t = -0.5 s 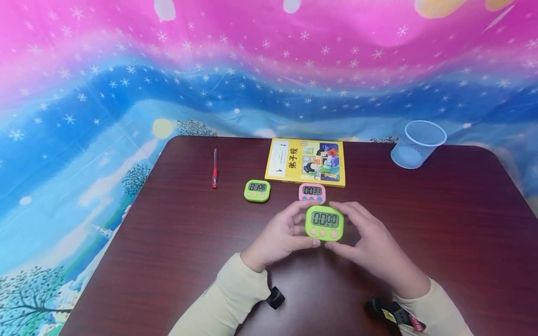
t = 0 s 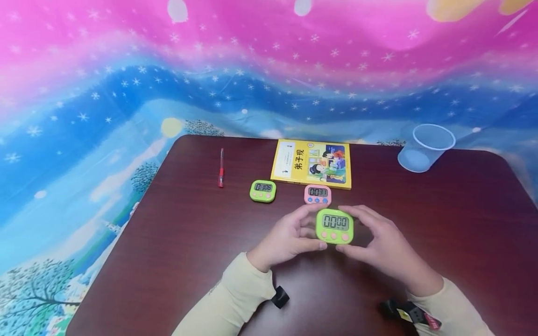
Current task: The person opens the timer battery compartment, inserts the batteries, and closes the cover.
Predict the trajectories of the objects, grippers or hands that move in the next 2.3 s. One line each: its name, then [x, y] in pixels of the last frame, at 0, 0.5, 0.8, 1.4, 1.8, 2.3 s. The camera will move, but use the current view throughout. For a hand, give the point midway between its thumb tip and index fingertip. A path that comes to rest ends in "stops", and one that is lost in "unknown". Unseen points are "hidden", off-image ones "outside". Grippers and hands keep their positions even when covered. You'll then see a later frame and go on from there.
green digital timer with pink buttons: [335, 226] [362, 215] [369, 212] [378, 209] [388, 204] [385, 203]
left hand: [331, 226] [328, 223] [352, 212] [373, 208] [381, 202] [380, 201]
right hand: [341, 229] [368, 218] [375, 215] [386, 211] [396, 207] [394, 205]

